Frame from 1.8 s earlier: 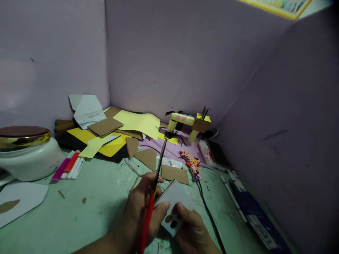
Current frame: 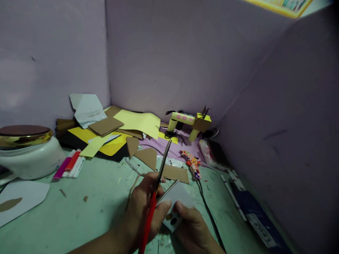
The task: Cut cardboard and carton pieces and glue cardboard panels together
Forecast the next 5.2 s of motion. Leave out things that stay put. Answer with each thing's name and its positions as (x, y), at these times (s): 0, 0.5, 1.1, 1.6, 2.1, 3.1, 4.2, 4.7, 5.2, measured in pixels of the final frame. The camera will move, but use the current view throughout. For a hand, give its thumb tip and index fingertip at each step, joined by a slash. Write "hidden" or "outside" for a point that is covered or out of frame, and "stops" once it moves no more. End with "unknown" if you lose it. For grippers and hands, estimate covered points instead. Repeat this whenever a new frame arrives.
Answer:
red and yellow scissors: (156, 188) (157, 189) (162, 189) (161, 195) (162, 195) (161, 198) (162, 200) (165, 197) (165, 199)
carton piece with colored dots: (175, 205) (177, 202) (207, 189) (207, 192) (205, 193) (203, 194) (202, 198) stops
left hand: (168, 200)/(163, 185) (169, 196)/(165, 184) (150, 206)/(165, 178) (146, 218)/(160, 180) (147, 214)/(161, 181) (142, 205)/(161, 186) (144, 207)/(158, 200) (147, 204)/(161, 190) (147, 205)/(162, 198)
right hand: (177, 204)/(167, 186) (181, 201)/(172, 183) (209, 188)/(207, 185) (209, 190)/(206, 186) (207, 191)/(204, 184) (205, 193)/(200, 189) (202, 197)/(195, 179) (199, 202)/(196, 196) (200, 200)/(195, 186)

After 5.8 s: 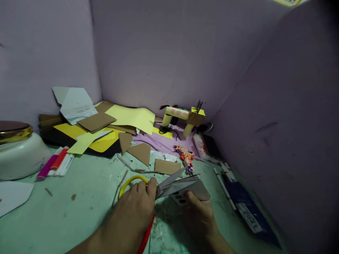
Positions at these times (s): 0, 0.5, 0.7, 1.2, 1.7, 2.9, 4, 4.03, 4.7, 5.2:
red and yellow scissors: (158, 191) (158, 193) (158, 194) (160, 191) (160, 194) (161, 191) (145, 175) (142, 171) (141, 180) (156, 181)
carton piece with colored dots: (191, 191) (194, 192) (192, 191) (190, 193) (191, 194) (187, 194) (200, 180) (201, 180) (175, 185) (199, 181)
left hand: (138, 194)/(151, 183) (141, 202)/(153, 197) (142, 203)/(152, 203) (143, 196)/(154, 191) (144, 206)/(156, 197) (145, 203)/(157, 192) (151, 184)/(156, 177) (152, 180)/(154, 174) (153, 183)/(152, 176) (155, 183)/(163, 169)

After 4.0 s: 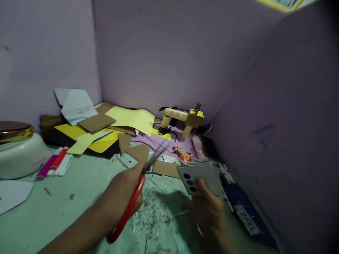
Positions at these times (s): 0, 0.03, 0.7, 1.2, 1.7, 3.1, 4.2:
red and yellow scissors: (143, 175) (140, 171) (139, 180) (153, 181) (160, 188) stops
carton piece with colored dots: (197, 181) (198, 180) (172, 185) (196, 181) (206, 184) stops
left hand: (148, 184)/(154, 177) (150, 180)/(152, 174) (150, 183)/(149, 176) (153, 183)/(161, 169) (146, 195)/(159, 176) (149, 202)/(163, 178) (150, 203)/(161, 176)

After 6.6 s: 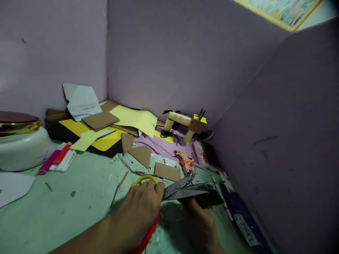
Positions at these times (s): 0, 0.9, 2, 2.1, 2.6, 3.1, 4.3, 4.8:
red and yellow scissors: (164, 194) (146, 168) (153, 176) (147, 168) (148, 175) (156, 185) (151, 171) (152, 173)
carton piece with colored dots: (201, 196) (193, 187) (182, 195) (182, 197) (174, 199) (170, 218) (174, 187) (178, 192)
left hand: (143, 207)/(160, 197) (150, 170)/(150, 172) (160, 193)/(159, 180) (160, 180)/(155, 170) (165, 187)/(157, 178) (159, 208)/(164, 192) (167, 188)/(156, 173) (168, 190)/(157, 176)
right hand: (189, 197)/(189, 184) (193, 188)/(193, 183) (183, 198)/(186, 197) (187, 204)/(187, 202) (180, 208)/(175, 206) (190, 193)/(176, 182) unknown

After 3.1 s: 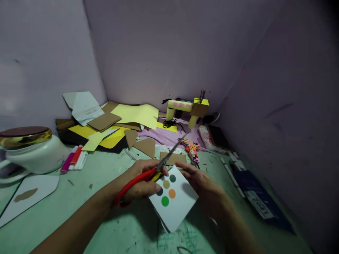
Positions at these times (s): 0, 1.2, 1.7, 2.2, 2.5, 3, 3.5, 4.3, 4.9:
red and yellow scissors: (156, 171) (152, 160) (153, 161) (162, 170) (165, 173) (160, 173) (161, 172) (167, 178) (169, 180)
carton piece with colored dots: (173, 198) (177, 171) (180, 175) (184, 178) (186, 177) (201, 169) (193, 173) (208, 174) (205, 175)
left hand: (161, 190)/(165, 176) (169, 173)/(159, 162) (170, 175)/(159, 164) (169, 179)/(168, 172) (171, 179)/(171, 174) (162, 175)/(165, 171) (171, 179)/(170, 171) (157, 187)/(167, 166) (157, 189)/(169, 171)

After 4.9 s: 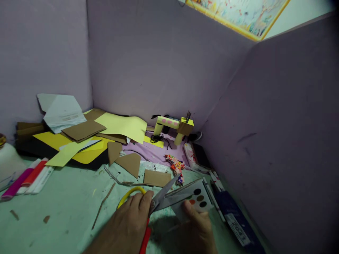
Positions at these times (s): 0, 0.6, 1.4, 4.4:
left hand: (138, 218)/(153, 194) (133, 224)/(149, 209) (132, 222)/(148, 211) (140, 229)/(154, 203)
right hand: (186, 199)/(185, 180) (185, 201)/(184, 182) (182, 206)/(182, 200) (170, 210)/(167, 206)

